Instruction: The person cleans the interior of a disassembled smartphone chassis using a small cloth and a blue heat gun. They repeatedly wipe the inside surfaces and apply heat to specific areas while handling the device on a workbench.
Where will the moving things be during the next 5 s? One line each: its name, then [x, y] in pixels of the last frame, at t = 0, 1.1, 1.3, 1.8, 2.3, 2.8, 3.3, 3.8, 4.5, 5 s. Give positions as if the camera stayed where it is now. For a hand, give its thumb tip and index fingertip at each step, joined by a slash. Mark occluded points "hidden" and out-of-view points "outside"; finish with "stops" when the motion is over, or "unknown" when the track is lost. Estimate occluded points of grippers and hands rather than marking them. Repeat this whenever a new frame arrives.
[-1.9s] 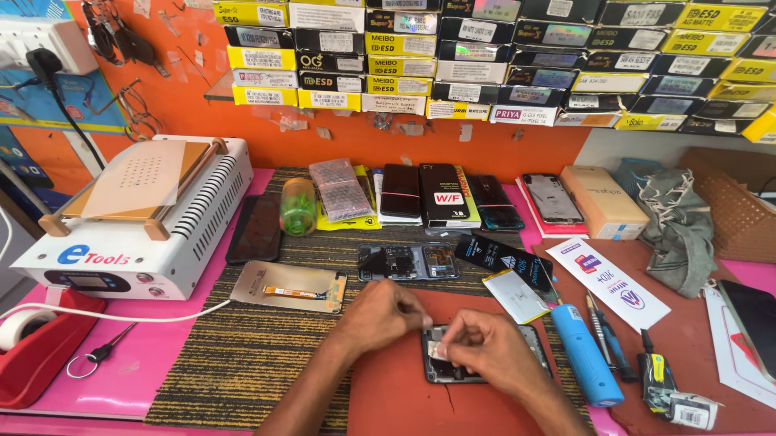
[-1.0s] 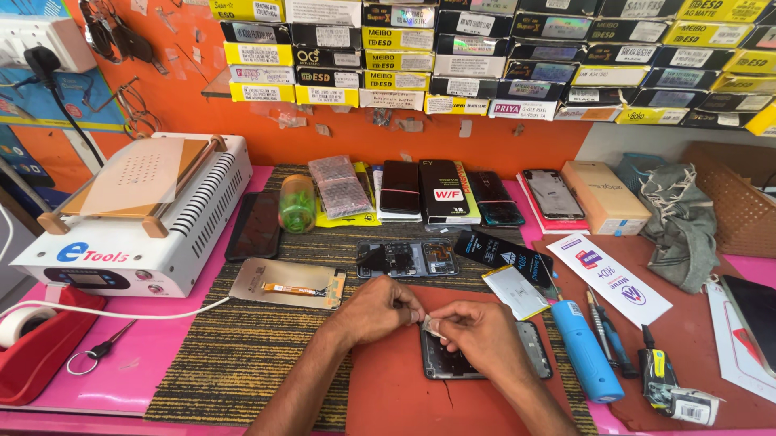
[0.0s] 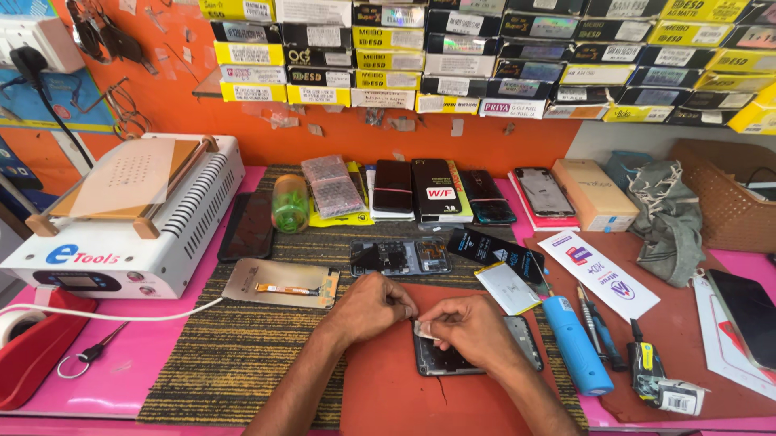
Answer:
gray and black smartphone chassis: [477, 345] [479, 343] [478, 346] [479, 349] [483, 351] [484, 353] [485, 358] [467, 363] [458, 366] [458, 368]
small silvery razor blade: [423, 328] [434, 318] [433, 322] [442, 310] [467, 319] [466, 319] [528, 272] [455, 306] [429, 315] [423, 317]
left hand: [403, 309]/[413, 309] [412, 333]/[409, 320] [412, 318]/[416, 317] [419, 305]/[410, 318] [427, 325]/[412, 327] [444, 322]/[416, 320] [482, 358]/[467, 329] [457, 363]/[439, 376] [406, 306]/[402, 301] [406, 306]/[400, 301]
right hand: [426, 324]/[421, 323] [437, 316]/[432, 313] [436, 318]/[430, 314] [442, 305]/[440, 302] [468, 315]/[466, 310] [469, 316]/[466, 309] [537, 278]/[536, 267] [455, 305]/[453, 295] [428, 308]/[424, 304] [426, 309]/[426, 309]

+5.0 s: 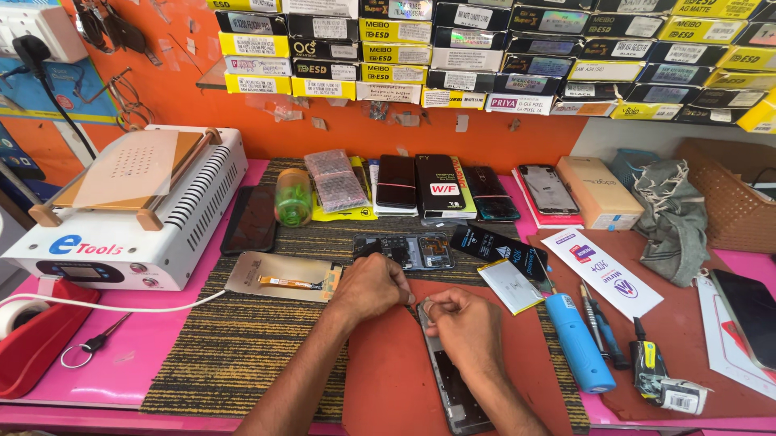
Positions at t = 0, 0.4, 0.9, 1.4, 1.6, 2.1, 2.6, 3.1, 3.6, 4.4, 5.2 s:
small silvery razor blade: [426, 312] [426, 313] [426, 312] [426, 310] [427, 311] [430, 318] [437, 342] [451, 377] [457, 409] [459, 413] [464, 429]
left hand: [408, 301]/[402, 296] [409, 301]/[403, 296] [408, 302]/[403, 296] [410, 300]/[405, 296] [409, 300]/[405, 296] [423, 306]/[401, 298] stops
right hand: [428, 304]/[428, 304] [429, 305]/[426, 303] [426, 305]/[424, 303] [431, 302]/[427, 300] [429, 303]/[426, 300] [432, 314]/[424, 310] [439, 336]/[432, 334] [453, 373]/[444, 371] [461, 403]/[452, 401] [463, 406]/[455, 406] [465, 424]/[461, 423]

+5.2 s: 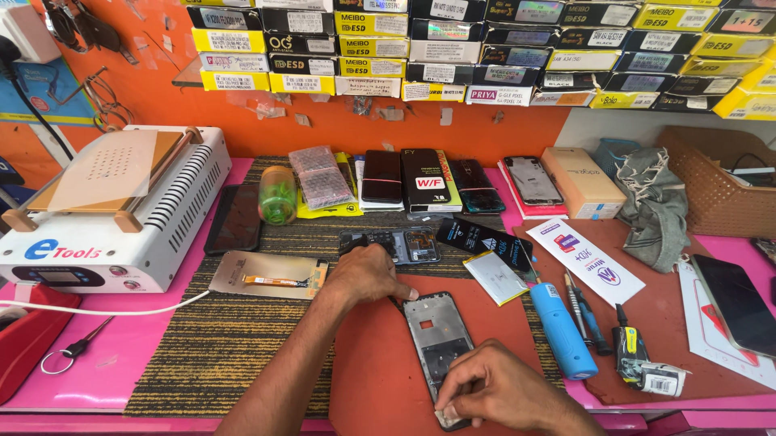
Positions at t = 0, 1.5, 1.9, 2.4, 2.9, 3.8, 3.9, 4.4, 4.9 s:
small silvery razor blade: [447, 415] [446, 416] [445, 409] [446, 410] [444, 409] [454, 360] [452, 361] [457, 357] [460, 360]
left hand: [410, 302]/[390, 290] [411, 301]/[390, 291] [411, 299]/[389, 289] [412, 299]/[390, 290] [412, 298]/[388, 288] [436, 428]/[440, 419] [433, 432]/[436, 425] [413, 347]/[410, 354] [415, 369]/[396, 373]
right hand: [449, 410]/[445, 410] [449, 409]/[442, 409] [451, 401]/[442, 401] [452, 403]/[443, 401] [452, 406]/[441, 404] [458, 359]/[449, 352] [457, 359]/[448, 353] [464, 356]/[454, 348] [468, 357]/[458, 348]

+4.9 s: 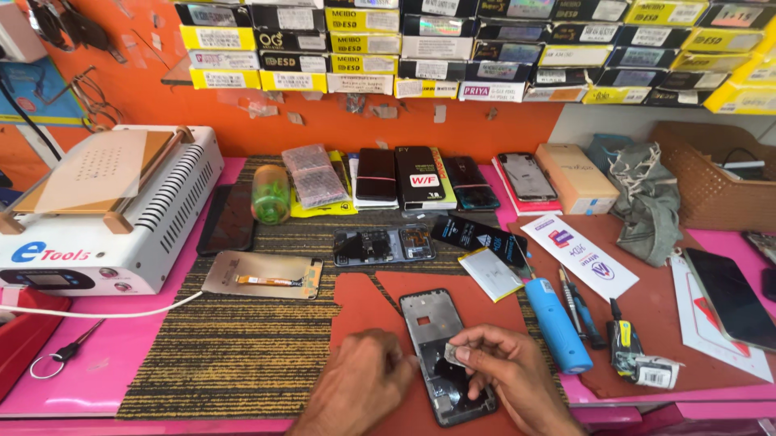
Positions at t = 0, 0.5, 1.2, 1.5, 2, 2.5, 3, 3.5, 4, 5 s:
gray and black smartphone chassis: [446, 354] [446, 348] [430, 334] [449, 370] [448, 371] [449, 367] [455, 348] stops
small silvery razor blade: [456, 354] [462, 339] [493, 279] [466, 305] [463, 311] [465, 309] [485, 328] [499, 335] stops
blue handheld tool with thin metal tip: [557, 325] [557, 325] [557, 325] [557, 325] [557, 325] [557, 325] [557, 325] [555, 316] [492, 392] [482, 393]
left hand: [411, 364]/[392, 368] [419, 311]/[399, 289] [399, 333]/[385, 325] [401, 379]/[386, 385] [440, 321]/[436, 309] [451, 330]/[437, 309] [421, 310]/[416, 293] [414, 314]/[419, 303] [411, 310]/[418, 302] [409, 310]/[413, 301]
right hand: [463, 351]/[453, 342] [473, 339]/[463, 329] [503, 290]/[498, 272] [471, 308]/[467, 300] [464, 313]/[465, 305] [468, 310]/[469, 298] [492, 323]/[490, 317] [542, 300]/[556, 266] [461, 384]/[469, 334] [461, 374]/[463, 339]

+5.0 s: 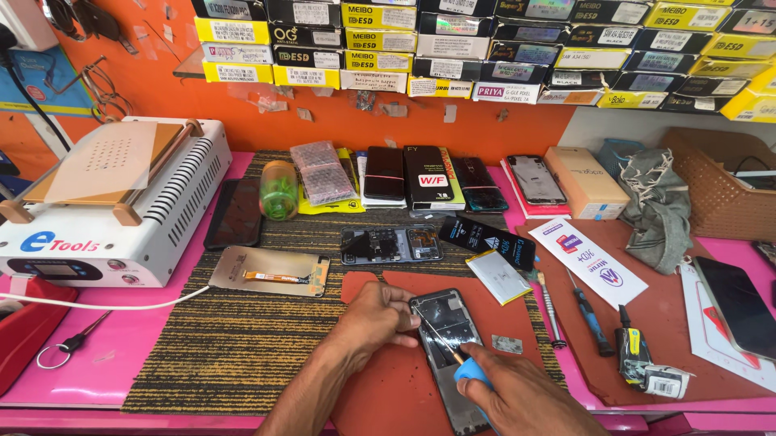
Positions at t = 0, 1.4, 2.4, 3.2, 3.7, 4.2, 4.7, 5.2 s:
gray and black smartphone chassis: [457, 358] [459, 357] [461, 362] [456, 373] [457, 370] [457, 366] [479, 353] [474, 351]
small silvery razor blade: [507, 344] [507, 344] [504, 344] [499, 348] [492, 314] [479, 302] [428, 326] [425, 331]
blue handheld tool with thin metal tip: [490, 402] [536, 425] [590, 386] stops
left hand: [416, 315]/[421, 306] [419, 322]/[425, 307] [416, 310]/[428, 311] [415, 296]/[403, 308] [408, 320]/[402, 280] [437, 307]/[429, 309] [409, 364]/[386, 334] [409, 388]/[398, 338]
right hand: [468, 382]/[470, 347] [523, 418]/[510, 375] [518, 362]/[502, 335] [510, 357]/[505, 339] [489, 323]/[496, 313] [481, 305]/[478, 294] [430, 326]/[428, 315] [424, 327]/[422, 317]

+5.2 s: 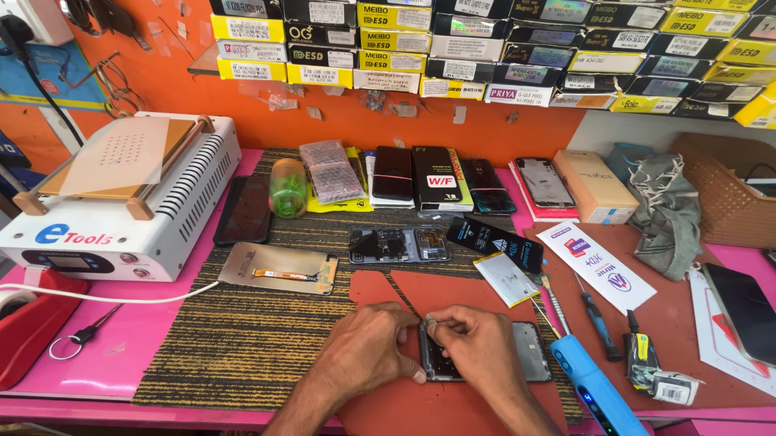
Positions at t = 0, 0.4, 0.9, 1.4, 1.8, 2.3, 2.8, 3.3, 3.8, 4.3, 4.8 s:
small silvery razor blade: [434, 331] [434, 335] [435, 329] [434, 329] [435, 332] [432, 330] [432, 329] [447, 313] stops
left hand: [419, 387]/[408, 336] [420, 386]/[404, 343] [421, 384]/[413, 331] [422, 383]/[411, 337] [423, 384]/[413, 335] [411, 360]/[418, 332] [406, 336]/[415, 325] [426, 324]/[415, 317] [424, 327]/[415, 326] [427, 310]/[423, 312] [427, 310]/[422, 312]
right hand: [433, 326]/[431, 317] [433, 333]/[425, 325] [434, 325]/[429, 318] [435, 327]/[428, 319] [435, 328]/[427, 322] [436, 329]/[426, 322] [438, 325]/[429, 319] [452, 311]/[446, 303] stops

